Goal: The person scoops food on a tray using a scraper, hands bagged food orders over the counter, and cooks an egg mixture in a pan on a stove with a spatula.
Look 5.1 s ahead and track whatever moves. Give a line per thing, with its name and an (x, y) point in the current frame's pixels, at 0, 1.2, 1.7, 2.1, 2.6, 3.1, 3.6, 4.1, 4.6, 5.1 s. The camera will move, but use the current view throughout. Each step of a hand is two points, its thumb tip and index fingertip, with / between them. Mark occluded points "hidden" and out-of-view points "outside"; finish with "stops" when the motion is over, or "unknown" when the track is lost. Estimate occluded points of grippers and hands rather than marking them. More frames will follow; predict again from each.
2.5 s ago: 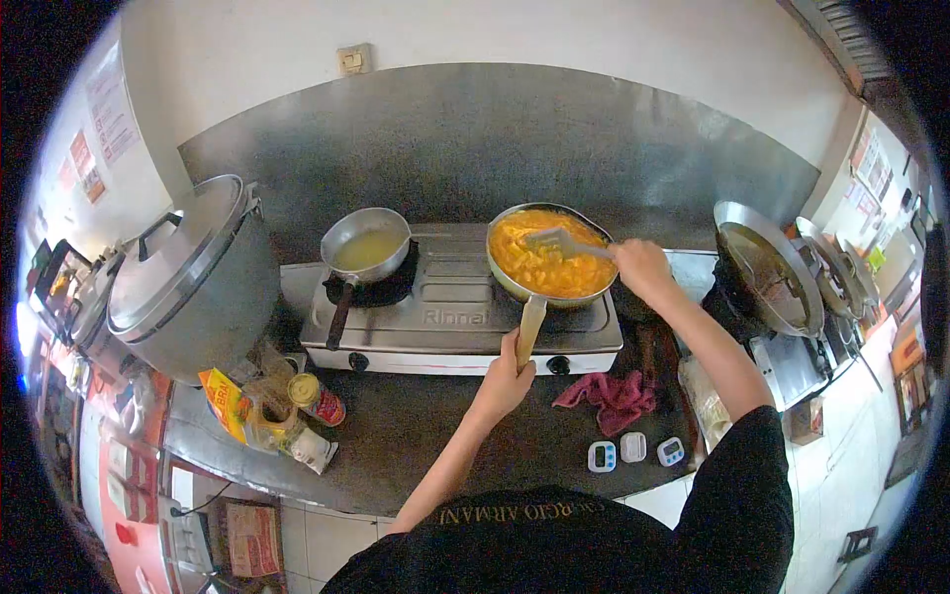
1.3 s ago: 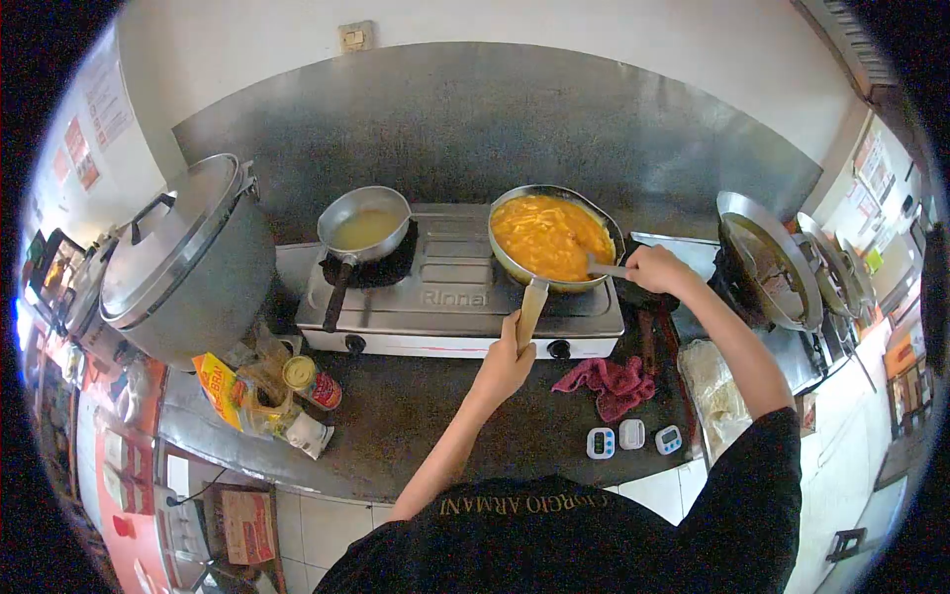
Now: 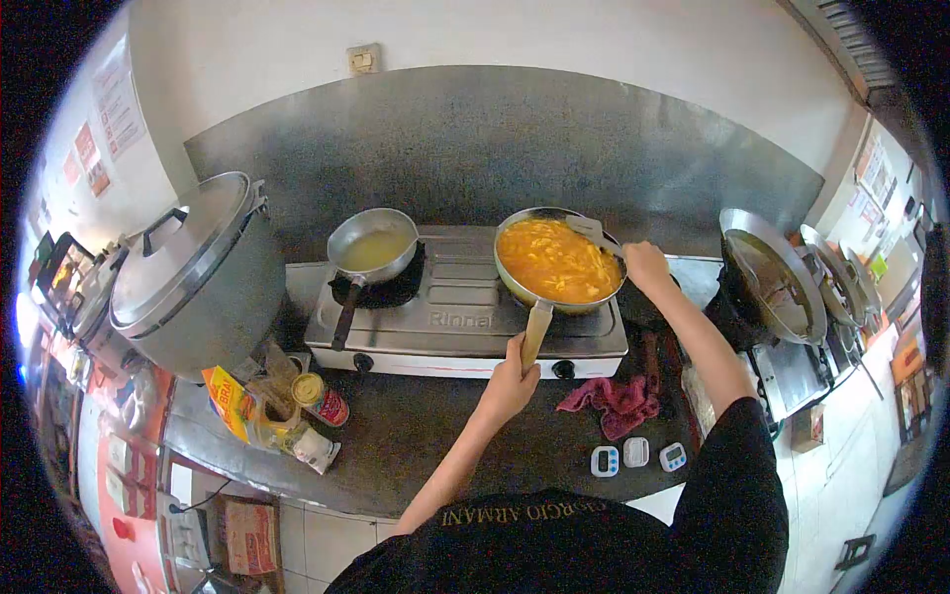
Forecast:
gray slotted spatula: (603, 241) (583, 256) (619, 245) (624, 284) (586, 268) (588, 262) (619, 238) (631, 238) (599, 226) (563, 223)
right hand: (631, 251)/(632, 249) (626, 267)/(626, 263) (646, 249)/(646, 250) (652, 281)/(653, 277) (620, 279)/(622, 274) (625, 259)/(628, 260) (617, 219)/(617, 209) (619, 252)/(619, 244) (613, 227)/(614, 228) (601, 224)/(593, 218)

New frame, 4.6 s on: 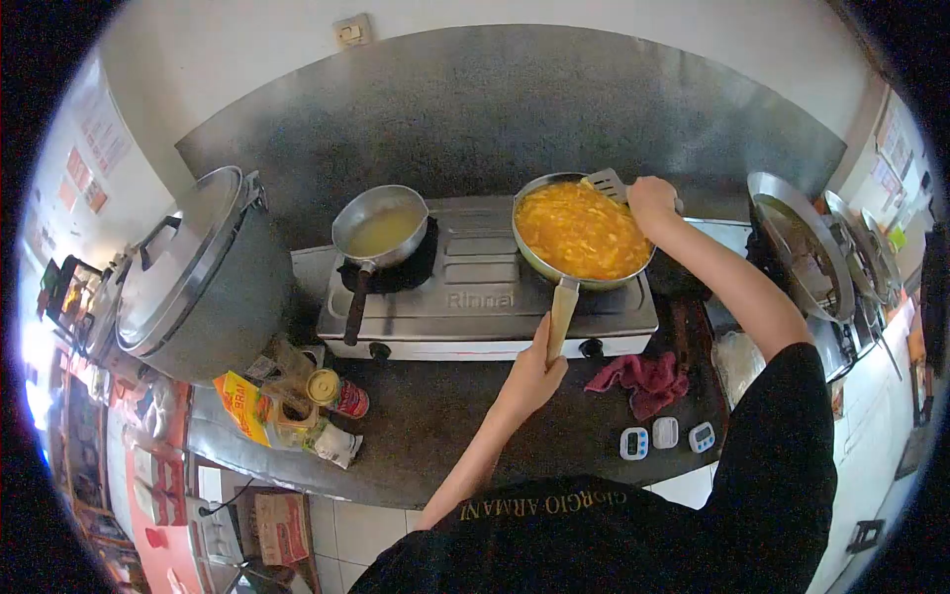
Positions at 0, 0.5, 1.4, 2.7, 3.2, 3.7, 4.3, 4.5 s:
gray slotted spatula: (625, 193) (586, 191) (629, 195) (600, 259) (631, 195) (623, 222) (604, 243) (600, 253)
right hand: (641, 195)/(641, 195) (627, 192)/(618, 184) (661, 203)/(662, 202) (651, 274)/(652, 268) (671, 210)/(670, 203) (647, 231)/(646, 222) (654, 256)/(655, 248) (649, 264)/(653, 261)

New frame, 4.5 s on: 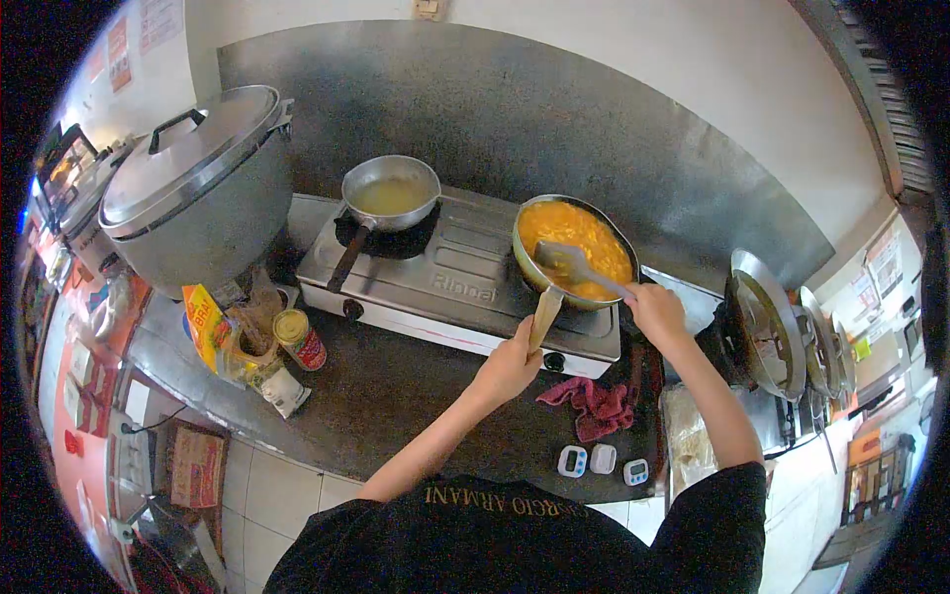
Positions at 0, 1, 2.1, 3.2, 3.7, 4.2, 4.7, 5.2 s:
gray slotted spatula: (589, 275) (634, 286) (625, 248) (607, 264) (617, 259) (622, 233) (599, 238) (616, 276)
right hand: (631, 295)/(635, 294) (661, 301)/(666, 302) (660, 272)/(661, 267) (646, 291)/(648, 285) (652, 278)/(657, 273) (649, 243)/(652, 240) (631, 251)/(630, 245) (666, 290)/(664, 278)

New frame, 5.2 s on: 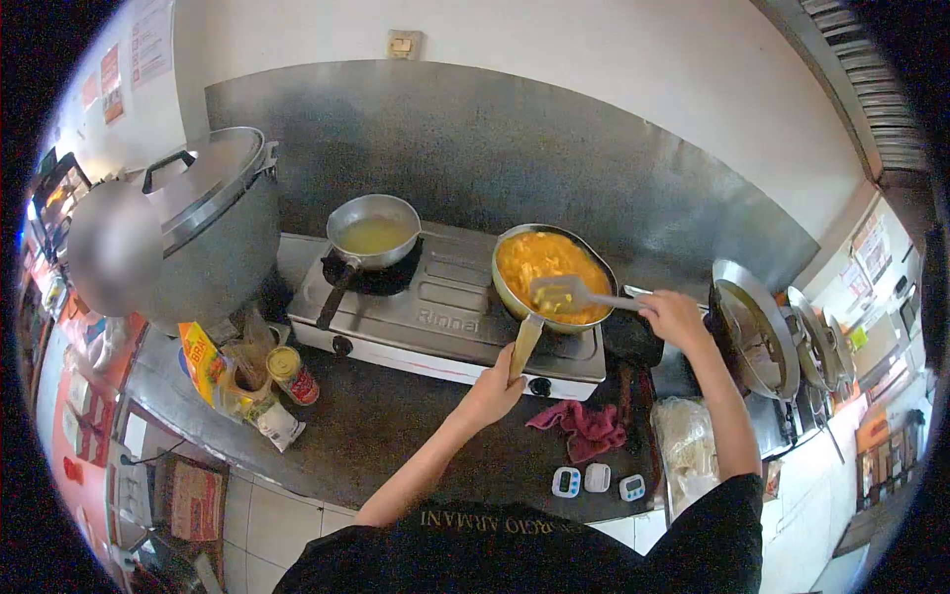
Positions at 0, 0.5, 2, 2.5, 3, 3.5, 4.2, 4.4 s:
gray slotted spatula: (594, 298) (584, 266) (569, 299) (612, 264) (576, 256) (599, 284) (599, 292) (578, 263)
right hand: (643, 308)/(641, 296) (629, 281)/(622, 270) (610, 314)/(616, 316) (640, 275)/(642, 275) (606, 266)/(607, 265) (643, 287)/(631, 277) (636, 301)/(624, 290) (624, 268)/(609, 259)

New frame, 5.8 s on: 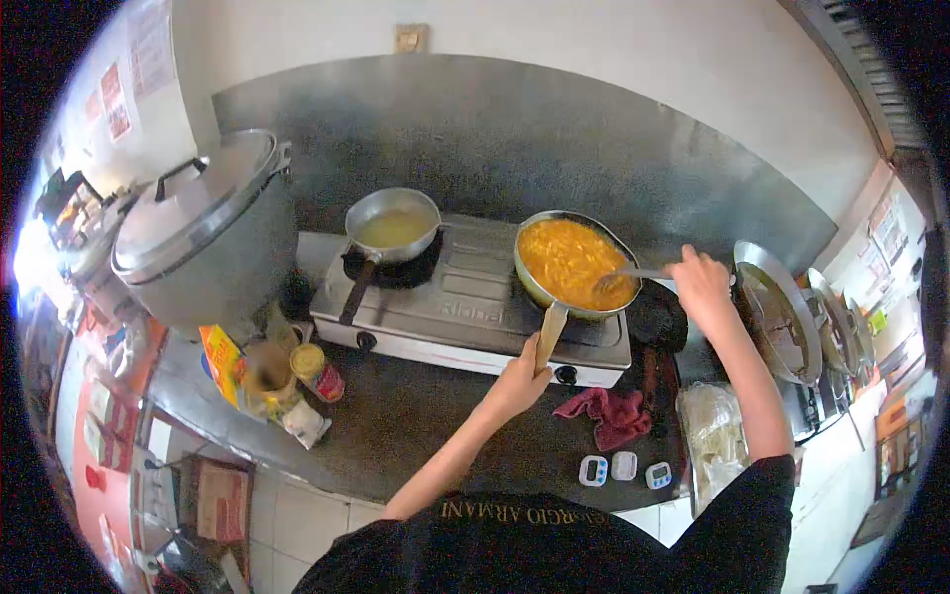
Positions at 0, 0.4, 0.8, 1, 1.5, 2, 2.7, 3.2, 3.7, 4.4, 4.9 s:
gray slotted spatula: (635, 273) (625, 243) (620, 230) (638, 241) (618, 258) (614, 267) (619, 234) (645, 292) (614, 289) (632, 246) (626, 288)
right hand: (679, 273)/(679, 272) (658, 244)/(659, 241) (654, 235)/(655, 236) (655, 249)/(655, 250) (638, 266)/(640, 265) (642, 276)/(644, 277) (648, 253)/(647, 246) (667, 304)/(669, 303) (644, 308)/(645, 309) (656, 263)/(656, 258) (630, 293)/(634, 287)

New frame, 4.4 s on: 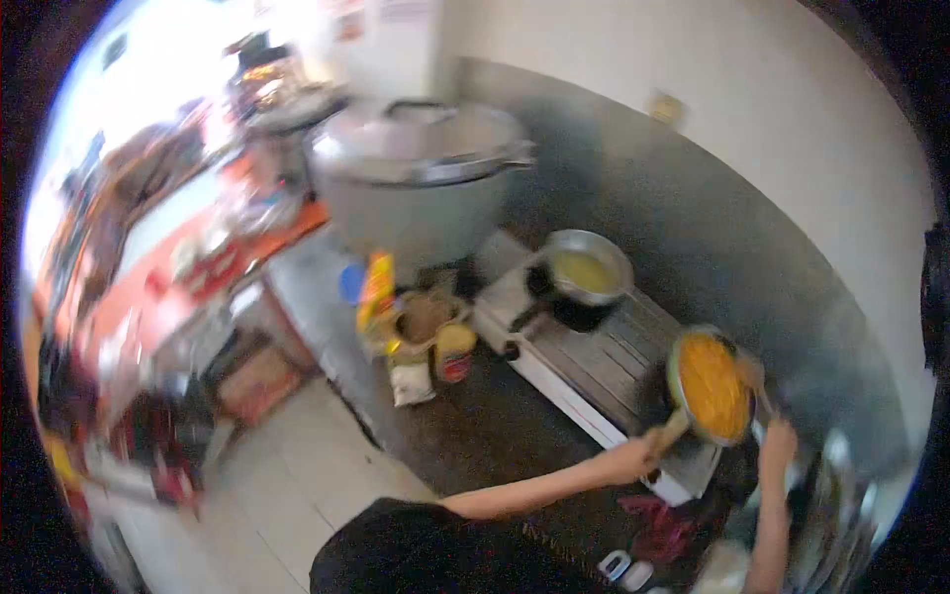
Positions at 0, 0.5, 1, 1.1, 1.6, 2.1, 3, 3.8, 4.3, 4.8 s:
gray slotted spatula: (762, 394) (739, 427) (715, 413) (717, 411) (765, 391) (739, 359) (734, 399) (728, 412) (755, 388) (749, 411)
frying pan with wooden handle: (711, 386) (703, 391) (709, 390) (708, 390) (708, 387) (708, 382) (709, 382) (715, 387) (722, 390) (729, 394)
left hand: (651, 452)/(658, 424) (653, 456)/(659, 426) (650, 457)/(658, 423) (650, 457)/(657, 423) (651, 458)/(659, 422) (647, 462)/(659, 422) (650, 460)/(660, 419) (650, 461)/(658, 422) (650, 460)/(659, 422) (665, 474)/(670, 430)
right hand: (771, 418)/(773, 414) (740, 433)/(745, 430) (738, 440)/(738, 429) (738, 440)/(736, 428) (780, 413)/(781, 414) (758, 380)/(757, 371) (747, 411)/(750, 404) (751, 443)/(755, 428) (775, 407)/(776, 402) (770, 434)/(767, 436)

